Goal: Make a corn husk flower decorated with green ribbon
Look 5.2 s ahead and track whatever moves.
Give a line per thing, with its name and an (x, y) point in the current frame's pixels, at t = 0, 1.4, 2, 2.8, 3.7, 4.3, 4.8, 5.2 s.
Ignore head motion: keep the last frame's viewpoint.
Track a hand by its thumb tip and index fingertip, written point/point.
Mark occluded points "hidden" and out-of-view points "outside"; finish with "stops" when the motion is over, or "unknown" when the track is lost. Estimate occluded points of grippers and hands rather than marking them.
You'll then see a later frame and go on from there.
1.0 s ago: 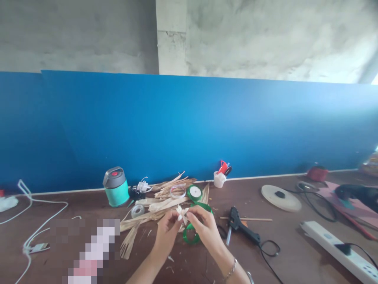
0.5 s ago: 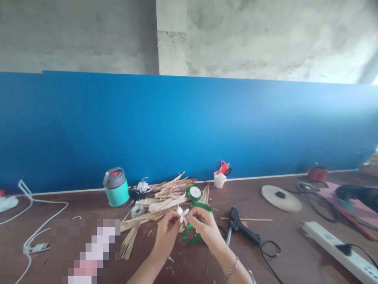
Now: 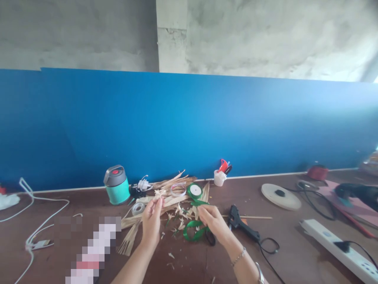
corn husk flower: (159, 196) (175, 204) (174, 206) (182, 210) stops
left hand: (162, 199)/(163, 200) (174, 204)/(175, 207) (178, 209)/(176, 213) (183, 214)/(184, 216) (180, 210)/(179, 218) (180, 214)/(179, 219) (182, 215)/(181, 221) (183, 216)/(181, 222)
right hand: (198, 204)/(207, 220) (206, 247)/(198, 244) (200, 245)/(196, 246) (184, 214)/(185, 219) (182, 217)/(186, 220) stops

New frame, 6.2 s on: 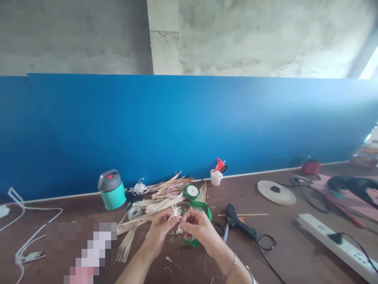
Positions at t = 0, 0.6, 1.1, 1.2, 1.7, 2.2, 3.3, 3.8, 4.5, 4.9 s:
left hand: (178, 218)/(177, 222) (175, 215)/(174, 218) (178, 218)/(176, 226) (179, 219)/(176, 227) (181, 218)/(179, 225) (182, 218)/(180, 226) (184, 219)/(183, 227) (185, 217)/(184, 219) stops
right hand: (178, 223)/(184, 225) (181, 222)/(185, 222) (179, 225)/(184, 220) (179, 226)/(184, 221) (180, 226)/(185, 221) (180, 219)/(184, 218) (184, 220)/(186, 218) (182, 214)/(185, 216) (183, 214)/(185, 216) (183, 216)/(185, 211)

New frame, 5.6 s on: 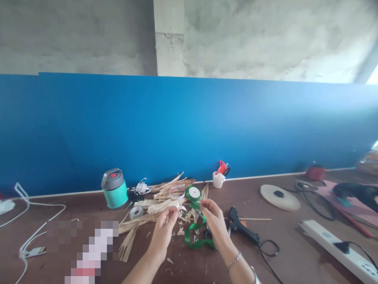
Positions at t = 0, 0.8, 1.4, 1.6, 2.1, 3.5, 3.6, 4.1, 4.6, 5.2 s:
corn husk flower: (179, 206) (179, 209) (184, 213) (184, 213) (185, 213) (179, 205) (178, 209) stops
black hot glue gun: (238, 224) (238, 224) (238, 224) (238, 224) (238, 224) (213, 212) (201, 219) (197, 222) stops
left hand: (178, 210)/(179, 213) (178, 209)/(179, 214) (186, 219)/(187, 224) (187, 219)/(187, 223) (187, 221)/(187, 223) (178, 210)/(178, 216) stops
right hand: (202, 206)/(200, 203) (196, 209)/(194, 212) (186, 218)/(186, 218) (186, 218)/(187, 218) (187, 217)/(188, 220) (209, 212)/(211, 214) (197, 220)/(201, 224) (194, 224)/(198, 231) (196, 224)/(198, 232) (197, 226)/(198, 232)

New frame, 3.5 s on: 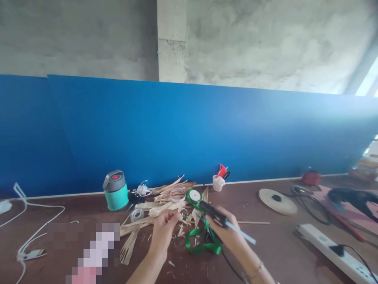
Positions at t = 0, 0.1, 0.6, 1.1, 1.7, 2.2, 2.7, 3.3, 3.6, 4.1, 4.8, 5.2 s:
corn husk flower: (180, 207) (179, 212) stops
black hot glue gun: (214, 215) (202, 222) (198, 225) stops
right hand: (210, 215)/(211, 217) (198, 222)/(202, 227) (195, 227)/(198, 234) (196, 227)/(199, 235) (198, 229)/(198, 235) stops

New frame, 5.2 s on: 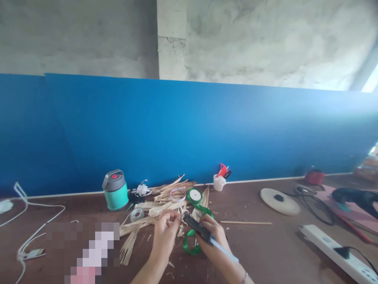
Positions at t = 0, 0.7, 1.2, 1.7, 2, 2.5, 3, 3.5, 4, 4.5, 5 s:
corn husk flower: (180, 215) (180, 214) (183, 211) (182, 216) (183, 218) (187, 220) (178, 203) (177, 202) (175, 201) (179, 203) (180, 202)
green satin ribbon: (189, 237) (189, 237) (189, 237) (189, 237) (189, 237) (189, 237) (189, 237) (204, 223) (190, 230) (195, 214) (204, 209)
black hot glue gun: (199, 227) (199, 227) (203, 225) (205, 225) (206, 226) (210, 229) (241, 224) (243, 226) stops
left hand: (182, 214)/(182, 220) (183, 215)/(183, 220) (184, 215)/(183, 223) (179, 217)/(181, 222) (177, 220)/(182, 224) (181, 220)/(184, 225) (176, 207)/(174, 211) (175, 206)/(174, 209) (174, 208)/(180, 203) (177, 210)/(178, 211) (179, 210)/(178, 220)
right hand: (199, 232)/(198, 238) (199, 231)/(199, 238) (194, 227)/(196, 228) (199, 228)/(200, 236) (202, 228)/(203, 235) (205, 231)/(205, 227) (247, 226)/(239, 219) (199, 203)/(197, 207) (184, 212)/(185, 214) (186, 206)/(184, 209) (183, 213)/(177, 218)

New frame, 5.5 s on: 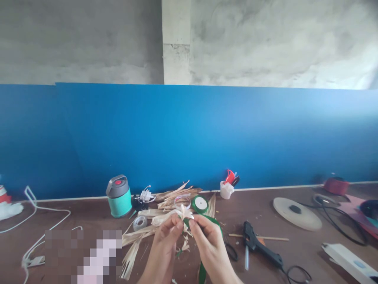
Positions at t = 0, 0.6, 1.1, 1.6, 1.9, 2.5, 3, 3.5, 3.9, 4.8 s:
green satin ribbon: (189, 223) (185, 220) (182, 220) hidden hidden hidden hidden (190, 254) (188, 251) (190, 261)
left hand: (184, 221)/(181, 232) (183, 220)/(181, 231) (182, 220)/(181, 227) (182, 220)/(181, 225) (182, 219)/(181, 226) (181, 221)/(181, 226) (181, 223)/(181, 227) (175, 225)/(179, 227) (175, 227)/(182, 227) (178, 229)/(186, 229)
right hand: (188, 219)/(182, 225) (188, 220)/(182, 221) (187, 220)/(182, 225) (188, 219)/(186, 226) (189, 218)/(189, 228) (188, 219)/(190, 228) (188, 219)/(189, 226) (189, 220)/(186, 221) (185, 222)/(186, 225) (185, 219)/(187, 226)

